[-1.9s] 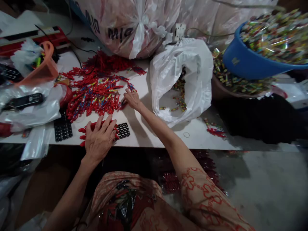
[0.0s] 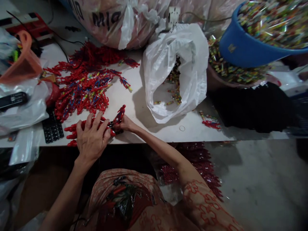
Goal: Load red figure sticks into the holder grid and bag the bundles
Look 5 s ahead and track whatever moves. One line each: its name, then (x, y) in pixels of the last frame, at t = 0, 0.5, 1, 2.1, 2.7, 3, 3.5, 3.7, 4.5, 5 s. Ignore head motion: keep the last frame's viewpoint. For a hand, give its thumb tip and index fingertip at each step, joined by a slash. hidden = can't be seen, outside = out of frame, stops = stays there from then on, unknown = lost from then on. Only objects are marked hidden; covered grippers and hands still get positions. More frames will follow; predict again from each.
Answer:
red and blue figure stick: (125, 82) (123, 79) (119, 101) hidden hidden hidden hidden hidden hidden hidden
red and blue figure stick: hidden hidden hidden (103, 89) (121, 109) (132, 100) (121, 128) (115, 131) hidden hidden
red figure stick: hidden hidden hidden hidden (126, 126) (129, 116) (129, 116) (129, 116) (113, 121) hidden
right hand: (114, 126)/(115, 125) (123, 93)/(119, 91) (126, 110)/(125, 107) (106, 94)/(104, 95) (126, 119)/(126, 116) (128, 111)/(130, 110) (118, 132)/(116, 129) (119, 130)/(116, 129) (111, 130)/(111, 129) (106, 98)/(104, 101)

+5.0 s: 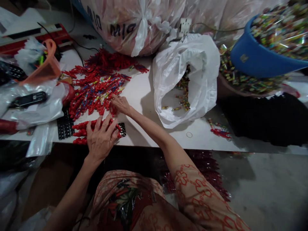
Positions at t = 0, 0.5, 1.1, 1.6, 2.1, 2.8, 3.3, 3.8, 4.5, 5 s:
red and blue figure stick: (113, 107) (122, 111) hidden hidden hidden hidden hidden hidden hidden hidden
red figure stick: hidden (122, 95) (122, 95) (127, 101) (118, 130) hidden hidden hidden hidden hidden
right hand: (116, 101)/(113, 103) (118, 123)/(118, 120) (122, 113)/(119, 113) (129, 115)/(128, 113) (126, 135)/(122, 133) (136, 104)/(133, 102) (137, 105)/(138, 103) unknown

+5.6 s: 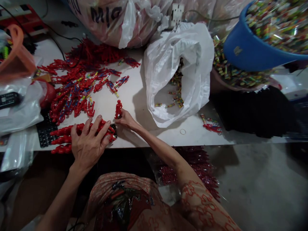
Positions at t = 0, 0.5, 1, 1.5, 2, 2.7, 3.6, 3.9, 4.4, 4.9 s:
black holder grid: (112, 132) (97, 134) (98, 131) (98, 134) (96, 134) (94, 135) (121, 129) (120, 128) (120, 128) (108, 146)
clear plastic bag: hidden hidden hidden hidden hidden hidden hidden hidden (21, 99) outside
red figure stick: (118, 110) (115, 126) (112, 117) (113, 119) (115, 116) hidden hidden hidden hidden hidden
left hand: (108, 135)/(111, 120) (109, 134)/(112, 121) (110, 132)/(112, 120) (109, 134)/(112, 121) (109, 134)/(112, 122) (29, 136)/(45, 118) (104, 107)/(106, 98) (44, 112)/(38, 103) (37, 104)/(41, 106) outside/(6, 96)
right hand: (115, 121)/(116, 117) (115, 126)/(114, 126) (114, 126)/(114, 125) (114, 127)/(114, 126) (111, 125)/(111, 120) (120, 139)/(115, 125) unknown

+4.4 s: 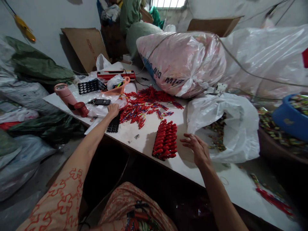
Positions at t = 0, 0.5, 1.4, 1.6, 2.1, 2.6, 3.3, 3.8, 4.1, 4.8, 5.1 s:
black holder grid: (164, 141) (166, 143) (182, 151) (182, 151) (182, 151) (182, 151) (182, 151) (182, 151) (182, 151) (171, 140) (170, 141)
clear plastic bag: (116, 103) (120, 83) (168, 138) (169, 137) (171, 132) (146, 139) (157, 132) (185, 103) (177, 106) (170, 122) (171, 123)
left hand: (120, 108)/(119, 109) (132, 94)/(130, 100) (146, 142)/(148, 144) (151, 144)/(148, 143) (149, 134)/(146, 131) (157, 116)/(150, 129) (169, 137)/(159, 133) (168, 121)/(169, 114) (161, 109)/(159, 113) (153, 130)/(154, 129) (154, 133)/(154, 135)
right hand: (188, 133)/(183, 135) (173, 121)/(165, 121) (208, 124)/(203, 135) (205, 126)/(200, 135) (209, 127)/(204, 133) (156, 144)/(152, 145) (165, 127)/(167, 134) (192, 109)/(196, 110) (181, 113)/(186, 121) (170, 138)/(169, 136) (167, 138)/(165, 139)

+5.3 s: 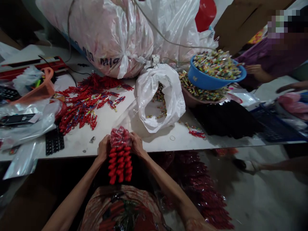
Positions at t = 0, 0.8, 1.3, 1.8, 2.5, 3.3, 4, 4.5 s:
black holder grid: (120, 154) (120, 178) (120, 176) (121, 151) (118, 140) (119, 136) stops
clear plastic bag: (123, 127) (121, 153) (122, 157) (121, 132) (119, 122) (120, 118) stops
left hand: (112, 140)/(113, 141) (110, 157)/(111, 156) (105, 181)/(109, 180) unknown
right hand: (127, 139)/(126, 139) (126, 152)/(128, 154) (129, 174)/(129, 177) (128, 145)/(126, 148) (125, 125)/(126, 127) (127, 130)/(127, 131) (116, 139)/(123, 123) (120, 138)/(124, 122)

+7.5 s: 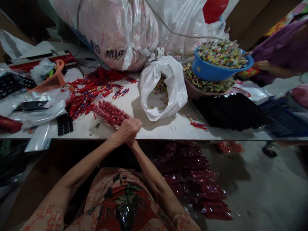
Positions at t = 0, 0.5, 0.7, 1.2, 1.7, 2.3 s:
black holder grid: (118, 105) (124, 103) stops
clear plastic bag: (119, 105) (127, 107) (124, 105) (124, 105) (124, 105) (123, 108)
small white label: (47, 104) (47, 104) (47, 104) (46, 104) (121, 134) (122, 130)

